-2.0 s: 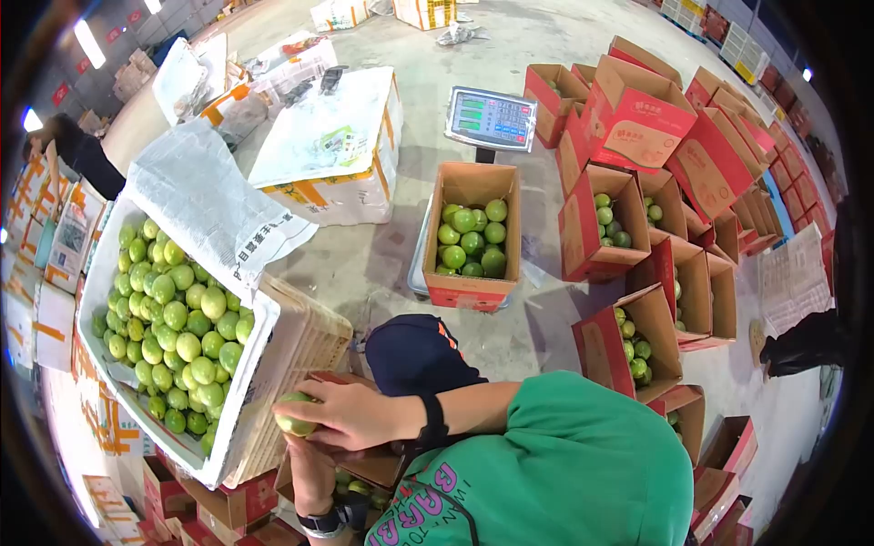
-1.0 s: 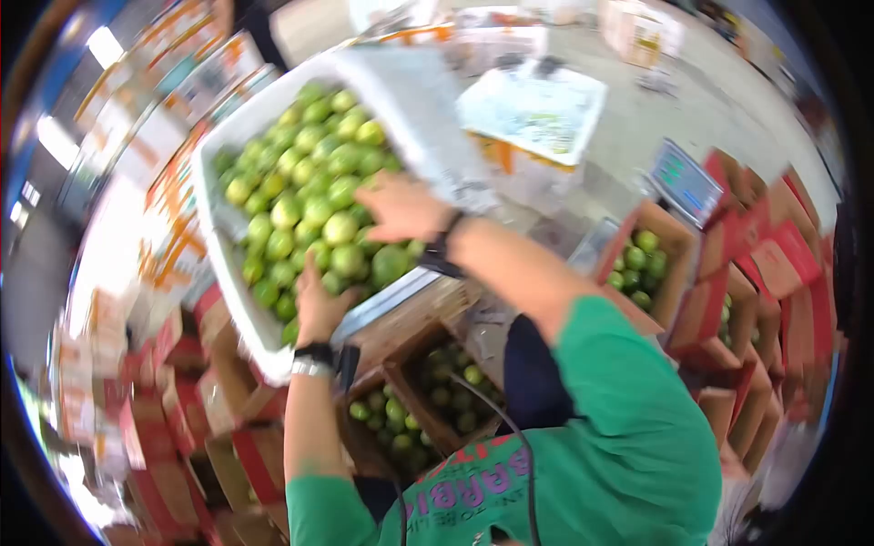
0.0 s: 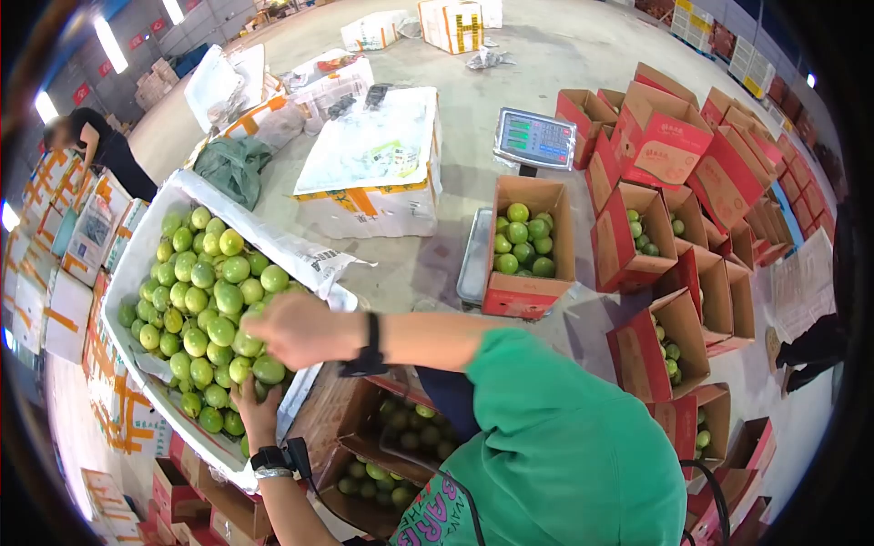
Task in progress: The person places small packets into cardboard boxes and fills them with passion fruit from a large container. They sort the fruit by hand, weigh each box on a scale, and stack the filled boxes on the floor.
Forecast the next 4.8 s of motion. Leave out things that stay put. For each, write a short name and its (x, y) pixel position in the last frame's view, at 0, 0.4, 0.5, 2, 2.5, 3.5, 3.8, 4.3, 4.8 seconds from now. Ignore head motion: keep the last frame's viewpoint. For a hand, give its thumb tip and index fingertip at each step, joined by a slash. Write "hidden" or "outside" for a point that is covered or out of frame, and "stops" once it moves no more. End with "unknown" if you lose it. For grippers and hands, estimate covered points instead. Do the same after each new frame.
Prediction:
red cardboard box of passion fruit: (371, 491) (371, 491) (371, 491) (371, 491) (372, 500) (374, 531) (343, 494) (524, 219) (526, 235)
green passion fruit: (255, 321) (538, 199) hidden hidden hidden hidden hidden hidden hidden
left hand: (277, 391)/(249, 372) (264, 396)/(245, 376) (256, 394)/(238, 377) (289, 457)/(282, 454) (329, 525)/(313, 528) outside outside (460, 219)/(449, 232) (289, 292)/(283, 282)
right hand: (285, 347)/(267, 329) (646, 209)/(653, 209) (643, 225)/(646, 236) (723, 170)/(720, 164) (333, 477)/(324, 468) (345, 487)/(343, 475) (491, 347)/(499, 311) (591, 217)/(599, 219) (635, 192)/(636, 195)

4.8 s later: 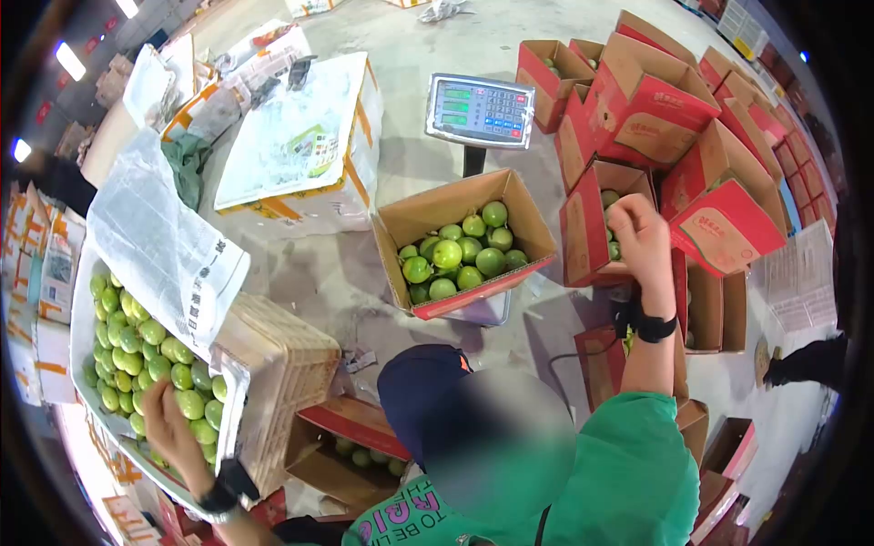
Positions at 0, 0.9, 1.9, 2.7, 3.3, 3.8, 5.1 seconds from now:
red cardboard box of passion fruit: (464, 246) (464, 246) (464, 246) (631, 328) hidden hidden hidden
left hand: (175, 394)/(169, 381) (213, 454)/(195, 440) (315, 477)/(310, 471) (322, 459)/(311, 445) (251, 538)/(245, 532) outside outside
right hand: (611, 210)/(613, 213) (435, 278)/(428, 250) (493, 264)/(500, 241) (718, 284)/(720, 260) (756, 250)/(759, 229) (312, 497)/(312, 483) (336, 496)/(347, 488)

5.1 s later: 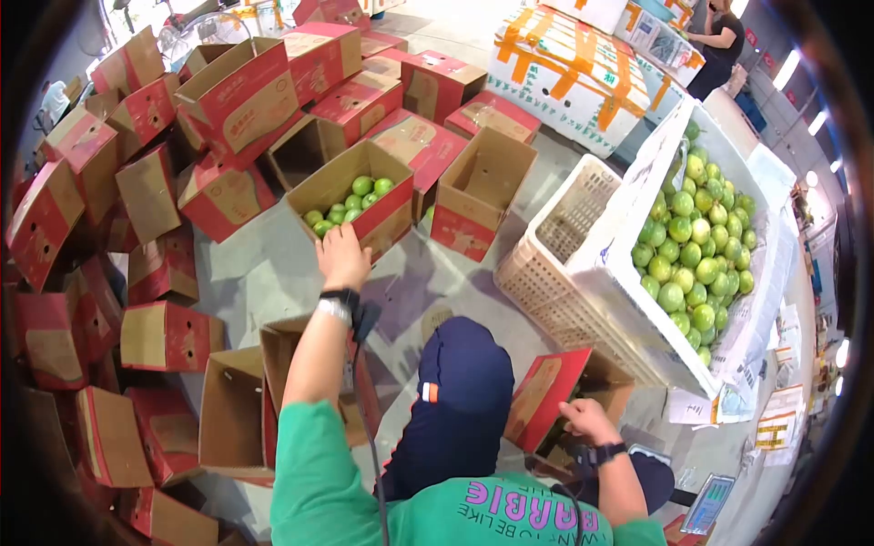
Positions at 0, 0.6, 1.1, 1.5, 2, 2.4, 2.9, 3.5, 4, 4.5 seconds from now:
red cardboard box of passion fruit: (352, 202) (382, 262) (410, 252) (785, 392) (688, 496) (663, 496) stops
handful of three passion fruits: hidden hidden hidden hidden hidden hidden hidden hidden (676, 484) (728, 500)
left hand: (362, 251)/(346, 233) (361, 299)/(348, 291) (324, 261)/(319, 269) (813, 268)/(803, 185) (721, 456)/(718, 448) (774, 410)/(776, 404) (699, 343)/(698, 335) (615, 378)/(615, 371) (629, 388)/(626, 383) (650, 413)/(646, 399)
right hand: (565, 404)/(566, 415) (441, 262)/(458, 265) (495, 269)/(493, 278) unknown

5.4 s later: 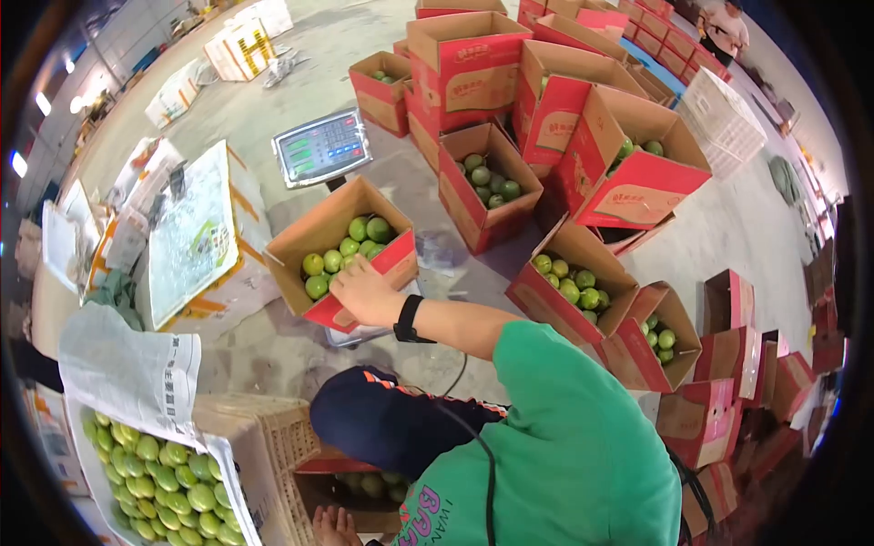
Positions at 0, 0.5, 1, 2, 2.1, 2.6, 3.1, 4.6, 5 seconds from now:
red cardboard box of passion fruit: (341, 257) (363, 200) (407, 180) (489, 149) stops
red cardboard box of darker passion fruit: (352, 491) (352, 491) (352, 491) (351, 492) (347, 488) (309, 303) (335, 275) stops
empty red cardboard box: hidden hidden hidden outside outside outside outside (358, 458) (359, 458)
left hand: (324, 516)/(318, 508) (312, 498)/(310, 492) (291, 520)/(288, 510) outside outside outside outside outside outside
right hand: (341, 312)/(336, 281) (350, 122)/(359, 117) (494, 107)/(481, 95) (361, 506)/(361, 499) (348, 489)/(346, 485) (311, 317)/(311, 309) (290, 428)/(246, 433) (385, 516)/(382, 506) (383, 516)/(381, 508)

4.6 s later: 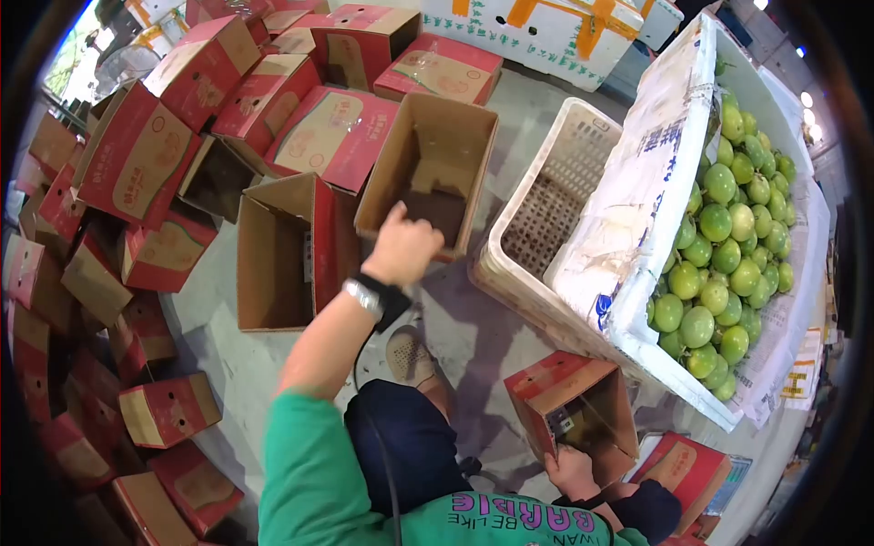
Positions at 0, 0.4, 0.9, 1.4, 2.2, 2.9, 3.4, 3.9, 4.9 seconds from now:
empty red cardboard box: (574, 416) (575, 419) (585, 425) (605, 440) (626, 438) stops
empty red cardboard box: (294, 253) (294, 253) (318, 298) (439, 495) (518, 400) hidden hidden hidden hidden
empty red cardboard box: (426, 175) (418, 257) (436, 279) (536, 479) (559, 429) hidden hidden hidden (575, 412)
white foam box of small packets: (753, 388) (753, 388) (753, 388) (753, 388) (753, 388) (766, 352) (745, 359) stops
small packet with printed card: hidden hidden hidden hidden hidden (760, 373) (760, 373) (728, 371) (740, 373)
left hand: (422, 256)/(426, 250) (378, 280)/(340, 228) (331, 280)/(335, 226) (465, 492)/(499, 464) (520, 432)/(548, 394) (714, 380)/(711, 338) stops
right hand: (546, 458)/(555, 457) (545, 454)/(553, 454) (559, 459)/(563, 460) (604, 458)/(598, 454) (672, 445)/(665, 441) (753, 356)/(750, 357) (726, 362)/(726, 360) (732, 366)/(731, 367) (741, 374)/(739, 374)

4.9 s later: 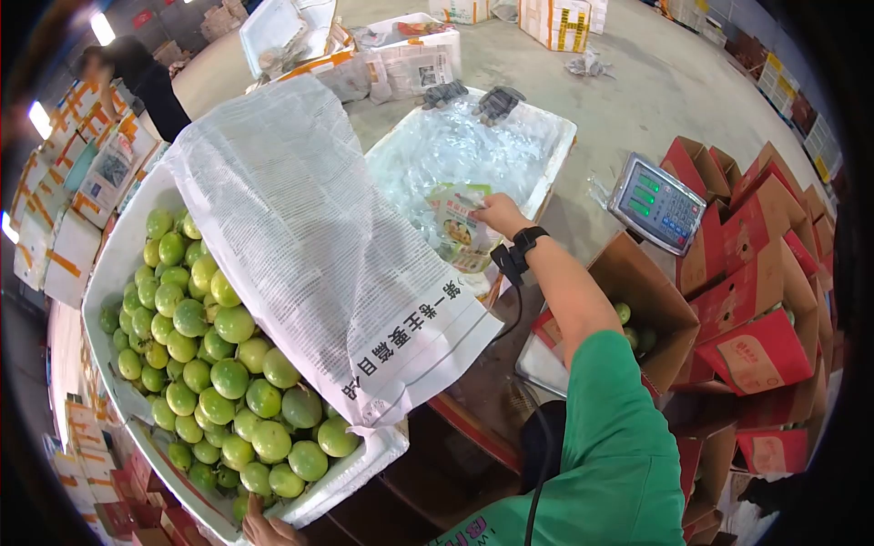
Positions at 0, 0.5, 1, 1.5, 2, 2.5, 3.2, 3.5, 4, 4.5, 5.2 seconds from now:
white foam crate of passion fruit: (232, 362) (232, 362) (232, 362) (232, 362) (232, 362) (232, 362) (232, 362) (232, 362) (232, 362) (235, 392) outside
empty red cardboard box: (457, 440) (457, 440) (457, 440) (457, 440) (457, 440) (457, 440) (448, 462) (454, 466) (430, 514) stops
empty red cardboard box: (382, 508) (382, 508) (382, 508) (382, 508) (382, 508) (396, 507) (392, 512) (398, 514) (384, 541) stops
small packet with printed card: (462, 225) (462, 229) (441, 215) (469, 214) outside (408, 537) (408, 537) (408, 537) hidden hidden hidden
left hand: (272, 516)/(253, 498) (273, 516)/(250, 497) (272, 516)/(250, 497) (272, 513)/(252, 497) outside outside outside outside (146, 527)/(121, 508) (130, 399)/(126, 401) unknown
right hand: (468, 219)/(472, 216) (479, 213)/(482, 211) (464, 202)/(475, 206) (475, 204)/(489, 208) outside outside outside/(425, 535) (464, 545)/(450, 528) (186, 310)/(182, 240) (213, 217)/(222, 203) (168, 497)/(93, 408)

